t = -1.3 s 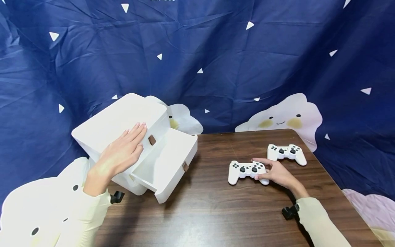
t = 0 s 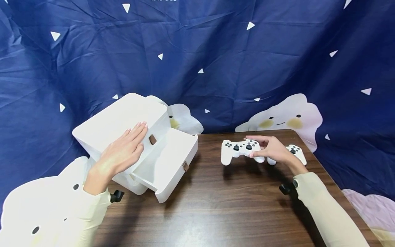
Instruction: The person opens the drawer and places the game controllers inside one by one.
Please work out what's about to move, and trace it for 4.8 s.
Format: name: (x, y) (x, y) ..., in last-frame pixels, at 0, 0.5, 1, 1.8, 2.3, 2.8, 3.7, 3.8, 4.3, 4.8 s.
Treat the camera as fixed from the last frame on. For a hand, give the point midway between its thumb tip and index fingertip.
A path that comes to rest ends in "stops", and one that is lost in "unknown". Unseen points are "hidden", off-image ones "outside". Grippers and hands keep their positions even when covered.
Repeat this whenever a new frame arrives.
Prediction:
white game controller: (242, 148) (233, 141) (223, 131) (198, 129) (188, 131) (176, 136) (161, 147) (161, 147) (161, 156) (162, 157)
right hand: (252, 146) (244, 137) (232, 128) (208, 124) (197, 124) (185, 128) (169, 138) (168, 138) (168, 147) (170, 148)

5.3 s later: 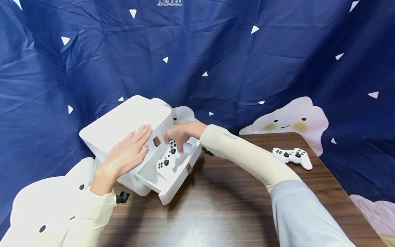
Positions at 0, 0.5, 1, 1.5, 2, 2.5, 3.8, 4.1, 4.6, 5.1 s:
white drawer with brown tab: (175, 166) (175, 166) (175, 166) (175, 166) (175, 166) (175, 166) (175, 167) (175, 166) (172, 165) (167, 163)
right hand: (178, 149) (180, 150) (178, 148) (185, 144) (196, 149) (200, 166) (193, 172) (193, 171) (189, 169) (181, 165)

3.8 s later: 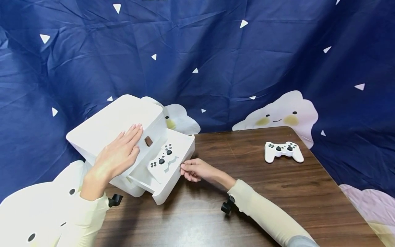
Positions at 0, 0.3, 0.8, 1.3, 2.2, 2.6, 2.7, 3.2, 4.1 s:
white drawer with brown tab: (167, 166) (167, 166) (164, 165) (159, 163) (150, 156) stops
right hand: (186, 171) (186, 169) (182, 168) (174, 164) (160, 158) (156, 157) (157, 157) (162, 156) (165, 165)

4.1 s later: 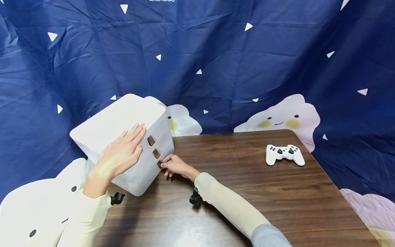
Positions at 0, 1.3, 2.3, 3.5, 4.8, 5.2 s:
white drawer with brown tab: (156, 168) (159, 169) (170, 172) stops
right hand: (166, 165) (166, 168) (186, 177) (228, 164) (300, 139) (296, 146)

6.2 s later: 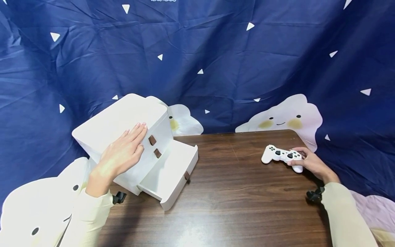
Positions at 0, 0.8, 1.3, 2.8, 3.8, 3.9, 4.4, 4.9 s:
white game controller: (284, 155) (282, 154) (281, 154) (256, 139) (227, 132) (223, 132) (204, 134) (187, 140)
right hand: (294, 156) (292, 155) (291, 154) (265, 137) (236, 130) (232, 130) (213, 131) (196, 136)

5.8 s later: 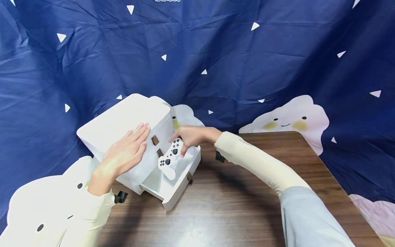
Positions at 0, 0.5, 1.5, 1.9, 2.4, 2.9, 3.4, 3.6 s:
white game controller: (172, 156) (169, 163) (170, 164) (172, 163) stops
right hand: (180, 149) (176, 156) (178, 157) (181, 155) (182, 153) (189, 153) (197, 165) (198, 171)

